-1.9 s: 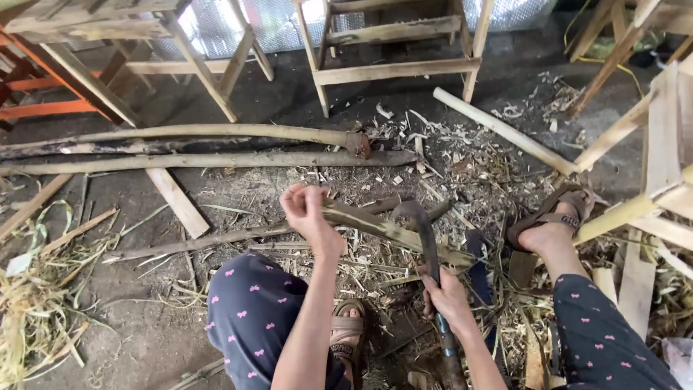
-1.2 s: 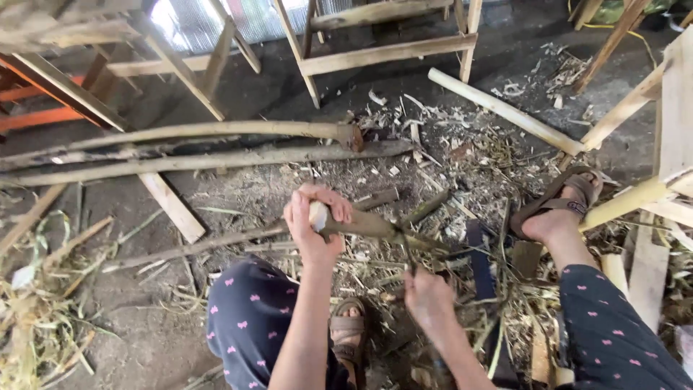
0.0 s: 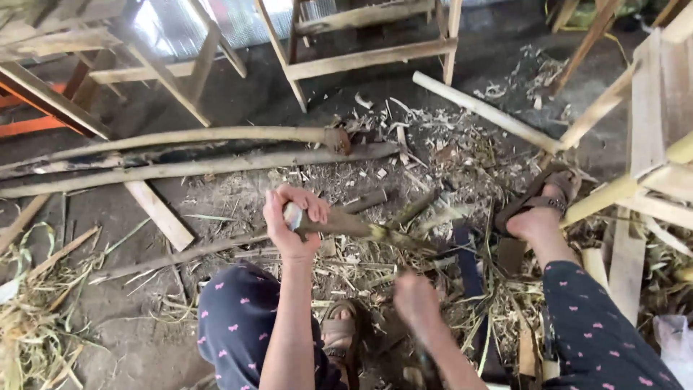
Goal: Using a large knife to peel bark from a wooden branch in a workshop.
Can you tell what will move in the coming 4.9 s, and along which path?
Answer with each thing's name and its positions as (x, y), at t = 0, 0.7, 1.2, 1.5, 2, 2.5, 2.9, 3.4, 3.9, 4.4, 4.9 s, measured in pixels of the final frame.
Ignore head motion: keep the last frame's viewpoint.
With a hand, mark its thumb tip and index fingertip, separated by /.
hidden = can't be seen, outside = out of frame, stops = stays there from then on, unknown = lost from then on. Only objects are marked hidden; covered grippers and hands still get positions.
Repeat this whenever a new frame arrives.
wooden branch being peeled: (349, 225) (339, 219) (336, 222) (334, 220) (339, 222) (367, 206) (375, 207) (374, 210) (376, 216) stops
large hooked knife: (403, 282) (426, 272) (375, 264) (373, 264) (379, 266) (422, 255) (422, 258) (434, 258) (425, 260) (423, 256) (428, 270)
left hand: (272, 191)/(300, 206) (293, 196)/(290, 194) (291, 205)/(287, 202) (286, 208)/(285, 204) (302, 209)/(298, 202) (357, 185)/(342, 174) (372, 185)/(359, 170) (364, 187)/(355, 175) (370, 206)/(369, 187) (367, 206)/(363, 194) (367, 208)/(363, 184)
right hand: (401, 293)/(394, 296) (422, 276)/(424, 285) (371, 274)/(371, 269) (367, 273)/(368, 268) (380, 277)/(386, 282) (411, 276)/(409, 279) (409, 268)/(408, 277) (418, 268)/(416, 269) (413, 284)/(410, 292) (409, 282)/(409, 291) (414, 276)/(417, 292)

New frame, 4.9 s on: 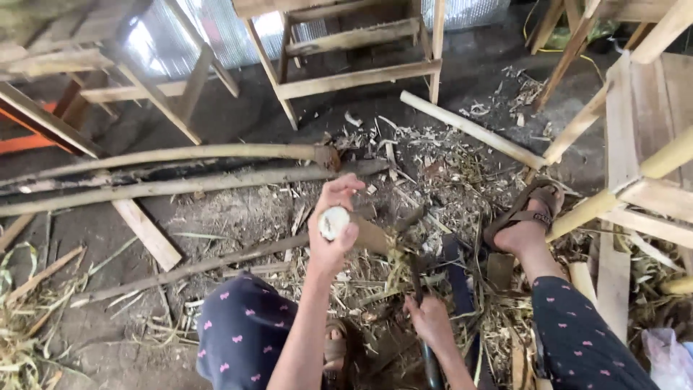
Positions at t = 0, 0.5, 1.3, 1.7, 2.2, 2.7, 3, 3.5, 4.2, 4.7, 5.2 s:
wooden branch being peeled: (367, 234) (370, 226) (372, 234) (373, 236) (377, 240) (367, 218) (355, 228) (367, 233) (363, 232) (353, 217) (376, 221)
large hooked knife: (418, 290) (414, 272) (412, 281) (411, 289) (414, 301) (404, 277) (392, 294) (404, 288) (418, 288) (461, 299) (451, 355)
left hand: (361, 223)/(357, 202) (366, 225)/(361, 208) (372, 232)/(366, 217) (374, 231)/(368, 216) (367, 224)/(360, 209) (346, 205)/(333, 197) (346, 218)/(333, 205) (350, 219)/(341, 208) (365, 224)/(339, 204) (382, 213)/(369, 201) (410, 236)/(406, 229)
right hand: (404, 296)/(407, 312) (399, 301)/(398, 317) (400, 309)/(399, 321) (402, 303)/(403, 316) (409, 310)/(418, 308) (409, 292)/(418, 306) (395, 310)/(404, 324) (398, 298)/(395, 308) (408, 292)/(414, 297) (444, 303)/(453, 312) (405, 255)/(412, 263)

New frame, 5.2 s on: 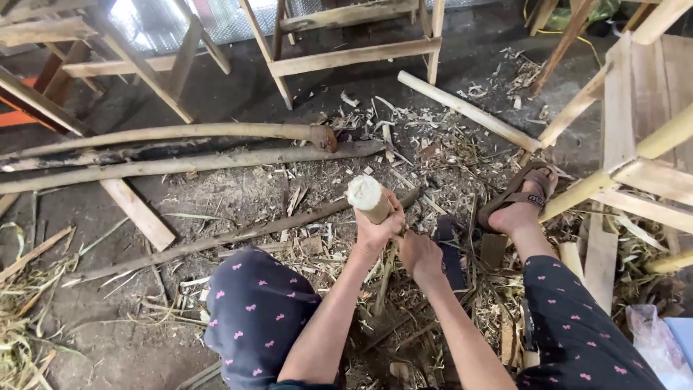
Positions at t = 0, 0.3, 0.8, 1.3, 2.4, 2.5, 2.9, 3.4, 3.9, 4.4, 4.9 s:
wooden branch being peeled: (375, 205) (400, 202) (400, 190) (420, 199) (427, 208) (427, 212) (337, 119) (218, 99) (252, 116) (209, 118) (263, 142)
large hooked knife: (446, 330) (446, 330) (446, 330) (446, 330) (446, 330) (446, 330) (446, 330) (446, 330) (446, 330) (446, 330) (403, 312)
long brown bark strip: (398, 236) (421, 257) (416, 250) (423, 261) (416, 260) (415, 258) (382, 242) (372, 328) hidden hidden hidden
curled greenish bark strip: hidden hidden hidden hidden hidden hidden hidden hidden (413, 240) (448, 299) (388, 263)
left hand: (409, 220)/(405, 213) (429, 208)/(421, 200) (423, 204)/(417, 201) (436, 217)/(431, 213) (438, 227)/(429, 222) (438, 228)/(427, 226) (371, 142)/(348, 119) (244, 91)/(228, 86) (293, 121)/(261, 102) (224, 102)/(213, 101) (291, 148)/(269, 131)
right hand: (401, 239)/(408, 247) (426, 269)/(434, 289) (419, 263)/(424, 285) (429, 263)/(437, 269) (407, 248)/(405, 258) (402, 254)/(403, 257) (377, 294)/(378, 312) (437, 187)/(416, 195) (355, 227)/(350, 241) (516, 202)/(497, 195) (418, 308)/(411, 309)

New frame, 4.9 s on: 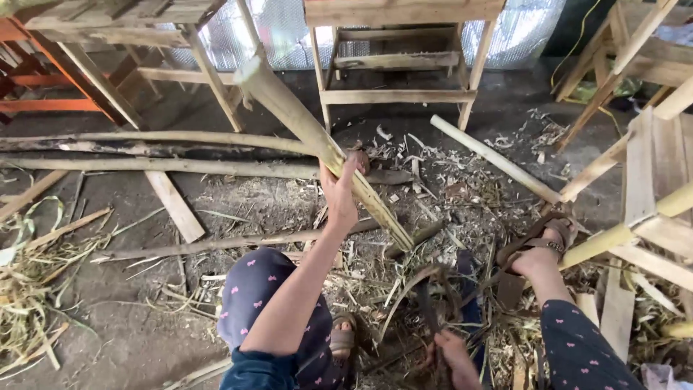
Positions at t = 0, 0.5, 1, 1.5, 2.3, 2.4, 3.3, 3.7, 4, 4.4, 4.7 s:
wooden branch being peeled: (328, 152) (352, 214) (351, 220) (343, 222) (317, 209) (330, 209) (333, 222) (341, 215) (358, 222) (371, 233) (366, 227)
large hooked knife: (432, 325) (423, 300) (415, 285) (388, 292) (428, 287) (405, 280) (423, 290) (495, 304) (487, 304) (404, 284) (420, 285)
left hand: (355, 159)/(332, 144) (340, 184)/(321, 186) (329, 191)/(318, 197) (325, 194)/(306, 201) (287, 175)/(284, 186) (292, 176)/(291, 186) (261, 185)/(266, 190) (233, 192)/(262, 193) (333, 198)/(325, 189) (339, 195)/(328, 199) (340, 197)/(323, 198)
right hand: (436, 336)/(429, 336) (411, 290)/(409, 298) (393, 288)/(396, 300) (373, 291)/(369, 285) (405, 289)/(407, 300) (392, 293)/(391, 300) (410, 294)/(414, 308) (478, 298)/(477, 308) (469, 297)/(467, 306) (382, 292)/(384, 302) (395, 293)/(394, 301)

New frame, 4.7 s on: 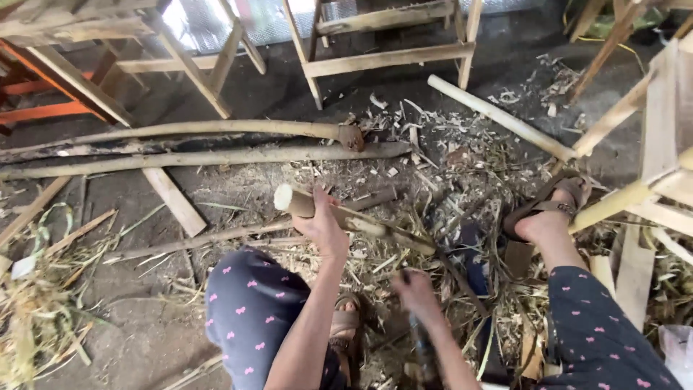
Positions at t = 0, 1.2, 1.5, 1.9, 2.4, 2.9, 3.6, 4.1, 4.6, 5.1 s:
wooden branch being peeled: (352, 220) (350, 226) (349, 225) (352, 223) (355, 220) (339, 217) (263, 219) (280, 230) (266, 236) (295, 247)
large hooked knife: (406, 282) (418, 286) (413, 286) (414, 293) (442, 288) (410, 293) (469, 284) (434, 270) (450, 300) (414, 351)
left hand: (320, 191)/(305, 192) (313, 194)/(304, 199) (309, 191)/(300, 194) (320, 192)/(307, 192) (321, 187)/(306, 188) (334, 194)/(330, 200) (221, 204)/(239, 205) (229, 207)/(245, 214) (172, 240)/(199, 221) (213, 212)/(242, 210)
right hand: (390, 284)/(389, 293) (400, 285)/(402, 296) (394, 278)/(400, 296) (393, 279)/(398, 290) (428, 285)/(430, 293) (410, 292)/(413, 300) (470, 266)/(458, 279) (420, 275)/(417, 274) (437, 300)/(447, 308) (509, 286)/(513, 237)

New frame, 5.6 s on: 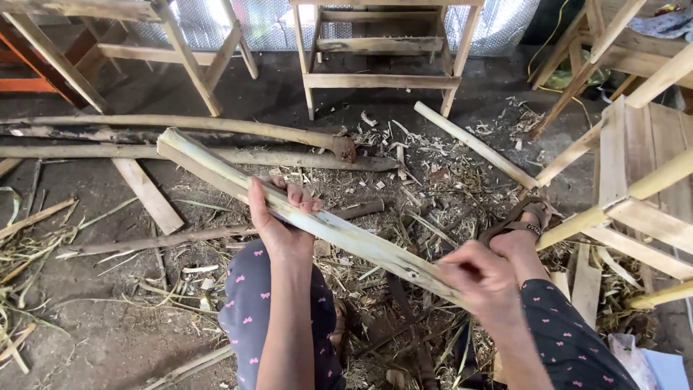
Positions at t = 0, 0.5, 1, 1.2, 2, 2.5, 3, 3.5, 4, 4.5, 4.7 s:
wooden branch being peeled: (319, 224) (312, 222) (311, 224) (310, 223) (352, 227) (343, 225) (318, 212) (327, 211) (327, 213) (335, 210) (338, 211)
large hooked knife: (409, 323) (409, 323) (409, 323) (409, 323) (415, 291) (417, 281) (407, 258) (378, 263) (354, 259) (367, 253) (369, 258)
left hand: (251, 182)/(276, 184) (235, 185)/(263, 186) (231, 188)/(260, 188) (233, 187)/(260, 187) (330, 186)/(334, 186) (338, 212)/(351, 214) (281, 201)/(297, 191) (304, 185)/(301, 193) (318, 190)/(308, 194) (318, 190)/(312, 200) (325, 189)/(319, 197)

